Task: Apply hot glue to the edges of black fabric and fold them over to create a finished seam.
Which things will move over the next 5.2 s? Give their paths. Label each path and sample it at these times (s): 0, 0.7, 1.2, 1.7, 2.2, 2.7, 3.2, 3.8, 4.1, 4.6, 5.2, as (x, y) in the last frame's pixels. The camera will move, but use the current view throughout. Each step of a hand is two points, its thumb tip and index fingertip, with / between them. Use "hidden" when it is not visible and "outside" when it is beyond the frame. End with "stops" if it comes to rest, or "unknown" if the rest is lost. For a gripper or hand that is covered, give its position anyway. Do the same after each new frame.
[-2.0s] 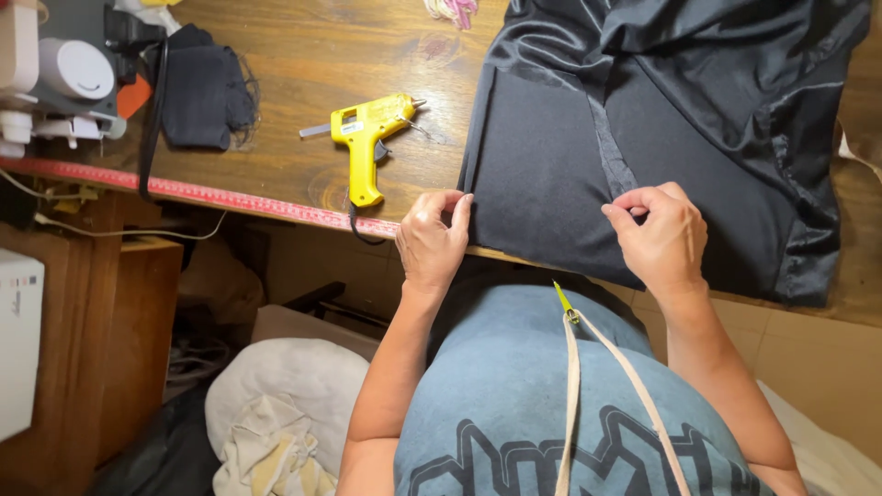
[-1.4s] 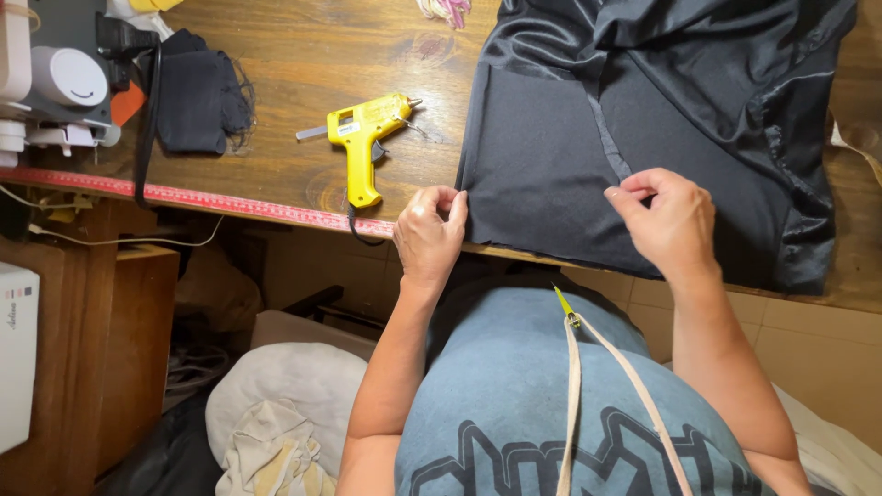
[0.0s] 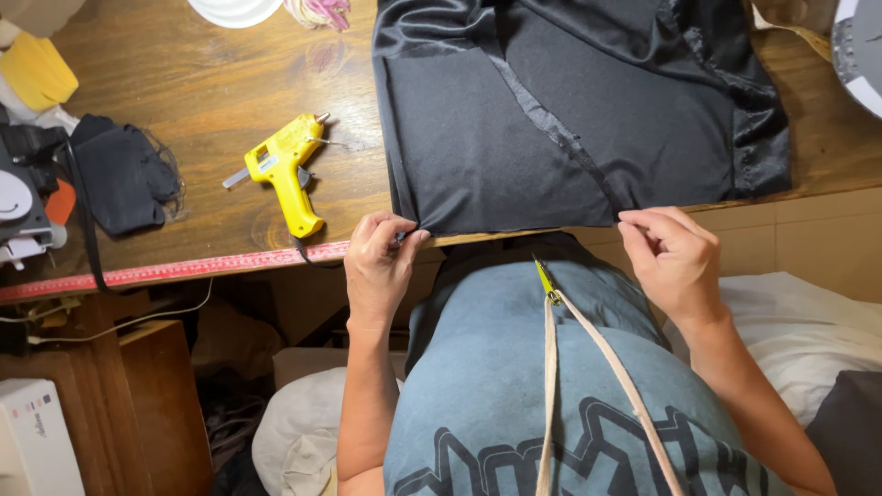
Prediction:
black satin garment: (568, 88) (562, 52) (570, 40) (560, 62) (562, 63) (563, 69) (559, 61) (546, 72) (550, 64) (549, 64) (547, 72)
left hand: (427, 231)/(413, 228) (432, 197)/(421, 186) (473, 53)/(476, 19) (465, 38)/(458, 30) (454, 34)/(448, 26) (517, 151)/(514, 97) (428, 199)/(413, 174) (415, 234)/(401, 216) (421, 239)/(398, 222) (416, 235)/(395, 220) (412, 214)/(386, 211)
right hand: (626, 222)/(622, 217) (598, 222)/(611, 223) (648, 208)/(647, 201) (654, 204)/(652, 200) (656, 202)/(653, 198) (616, 218)/(622, 194) (622, 204)/(625, 203) (584, 171)/(591, 163) (561, 149)/(570, 144) (565, 140)/(573, 143) (563, 140)/(571, 139)

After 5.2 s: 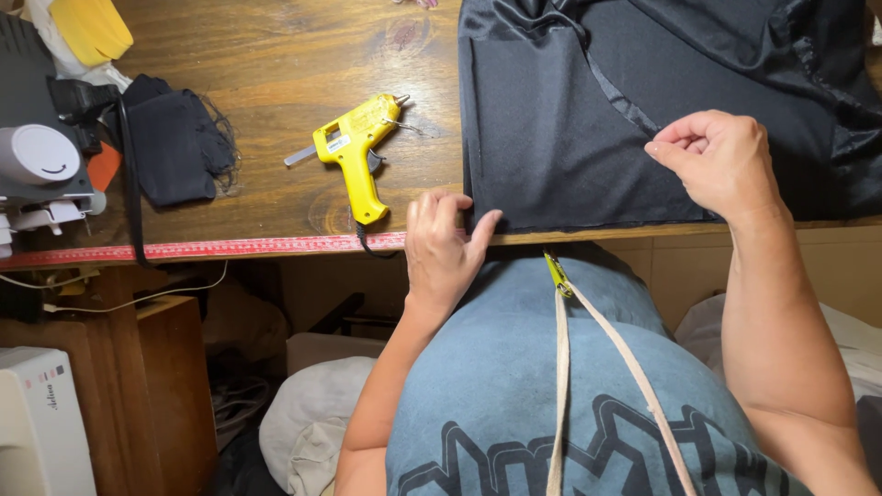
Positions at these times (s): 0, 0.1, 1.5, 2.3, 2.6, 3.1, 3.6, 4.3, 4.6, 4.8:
black satin garment: (659, 76) (659, 77) (656, 69) (635, 55) (635, 62) (633, 63) (637, 58) (647, 58) stops
left hand: (493, 213)/(465, 209) (491, 208)/(465, 206) (484, 237)/(472, 212) (459, 186)/(455, 190) (453, 232)/(452, 221) (465, 233)/(463, 227) (469, 229)/(468, 220) (465, 231)/(466, 228) (465, 233)/(468, 232) (463, 230)/(455, 224)
right hand: (652, 148)/(659, 148) (652, 148)/(659, 147) (691, 196)/(697, 194) (691, 191)/(695, 189) (688, 190)/(694, 189) (692, 188)/(698, 185) (693, 187)/(698, 183) (687, 188)/(693, 181) (663, 141)/(664, 135) (632, 30)/(627, 5)

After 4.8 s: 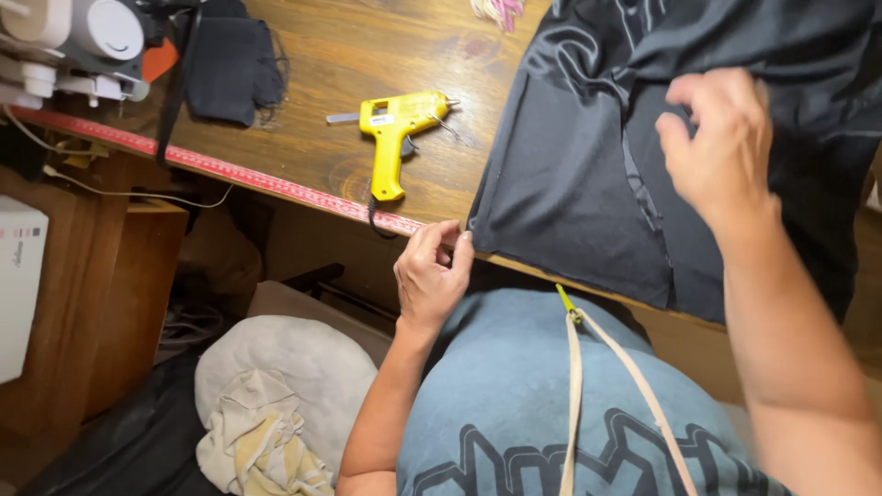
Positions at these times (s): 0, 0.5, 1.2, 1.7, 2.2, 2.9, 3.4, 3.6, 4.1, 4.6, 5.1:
black satin garment: (675, 145) (710, 118) (694, 123) (689, 127) (664, 149) (657, 154) (655, 155) (653, 158) (658, 156) (661, 147) (654, 147)
left hand: (464, 235)/(459, 228) (593, 222)/(576, 148) (596, 221)/(576, 145) (516, 209)/(487, 189) (461, 258)/(457, 243) (455, 247)/(455, 245) (450, 248)/(449, 252) (445, 255)/(446, 250) (465, 234)/(462, 245) (462, 231)/(456, 242) (477, 220)/(465, 210)
right hand: (670, 117)/(673, 94) (708, 1)/outside (566, 46)/(572, 25) (555, 51)/(553, 27) (522, 60)/(520, 50) (523, 57)/(519, 46) (520, 58)/(518, 44) (519, 58)/(517, 42) (520, 56)/(518, 42) (528, 45)/(520, 38) (544, 57)/(539, 50)

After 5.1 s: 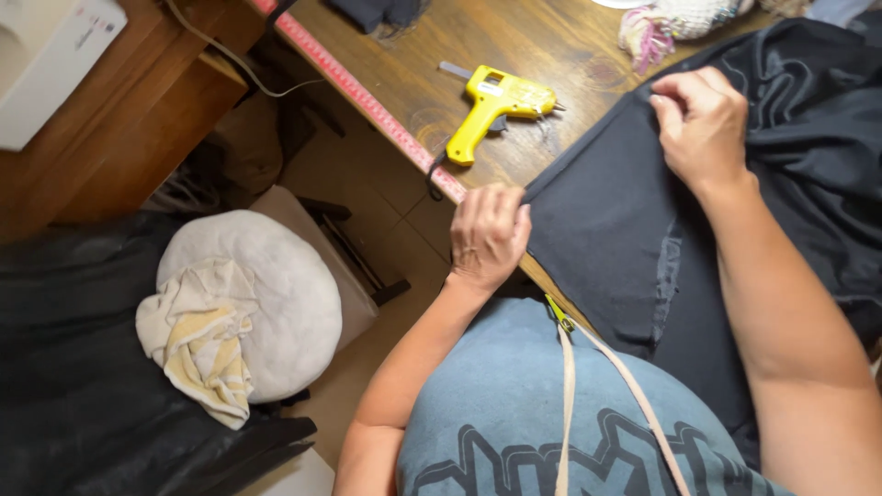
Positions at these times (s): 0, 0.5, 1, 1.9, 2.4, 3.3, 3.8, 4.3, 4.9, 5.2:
black satin garment: (717, 220) (767, 215) (769, 221) (767, 219) (770, 216) (769, 205) (770, 216) (763, 227) (744, 224) (739, 226)
left hand: (528, 208)/(523, 193) (618, 245)/(610, 160) (617, 249)/(607, 159) (616, 250)/(608, 160) (620, 246)/(605, 151) (639, 241)/(668, 156) (656, 240)/(697, 164) (667, 242)/(706, 175) (662, 240)/(697, 173) (652, 246)/(689, 178)
right hand: (658, 99)/(658, 90) (678, 193)/(697, 172) (683, 180)/(690, 168) (680, 175)/(685, 165) (689, 163)/(695, 152) (683, 155)/(692, 146) (607, 236)/(659, 230) (604, 293)/(656, 306) (646, 344)/(662, 341) (656, 337)/(664, 335)

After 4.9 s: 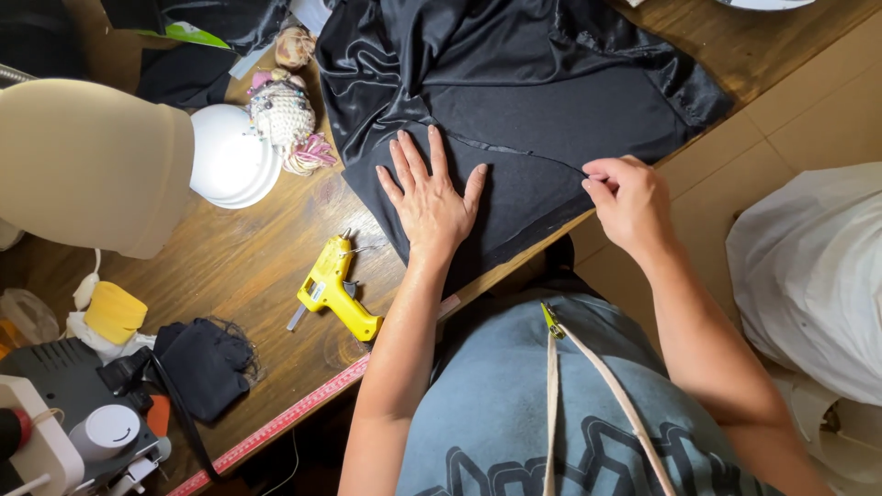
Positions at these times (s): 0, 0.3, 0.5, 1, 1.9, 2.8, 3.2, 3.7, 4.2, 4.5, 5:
black satin garment: (482, 96) (484, 101) (487, 96) (484, 96) (484, 99) (486, 88) (487, 91) (482, 97) (488, 100) (486, 106) (486, 124)
left hand: (485, 167)/(431, 130) (489, 176)/(434, 137) (518, 230)/(487, 176) (510, 240)/(493, 236) (500, 256)/(482, 244) (494, 267)/(479, 253) (494, 267)/(478, 253) (493, 265)/(477, 251) (489, 265)/(473, 250) (479, 272)/(460, 255) (446, 310)/(429, 296)
right hand: (588, 184)/(587, 170) (581, 176)/(581, 168) (582, 170)/(581, 162) (584, 175)/(584, 167) (587, 192)/(591, 175) (583, 196)/(591, 185) (581, 195)/(590, 179) (607, 198)/(607, 186) (590, 194)/(594, 189) (592, 188)/(595, 183) (590, 186)/(597, 185)

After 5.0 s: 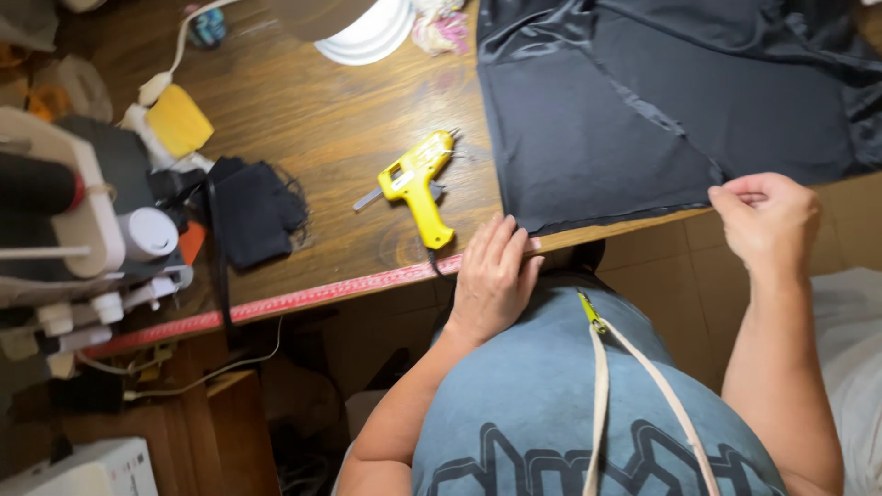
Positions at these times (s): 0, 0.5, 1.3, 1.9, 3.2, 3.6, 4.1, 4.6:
black satin garment: (659, 76) (654, 78) (651, 71) (661, 53) (669, 62) (667, 30) outside outside
left hand: (534, 254)/(523, 233) (518, 223)/(507, 227) (510, 217)/(509, 203) (603, 180)/(551, 111) (600, 181)/(575, 115) (605, 184)/(578, 121) (605, 176)/(577, 112) (603, 176)/(578, 111)
right hand: (719, 189)/(725, 191) (719, 188)/(725, 192) (715, 190)/(723, 193) (718, 191)/(724, 191) (680, 178)/(680, 178) (521, 79)/(512, 58) (496, 83)/(489, 72) (485, 73)/(484, 65)

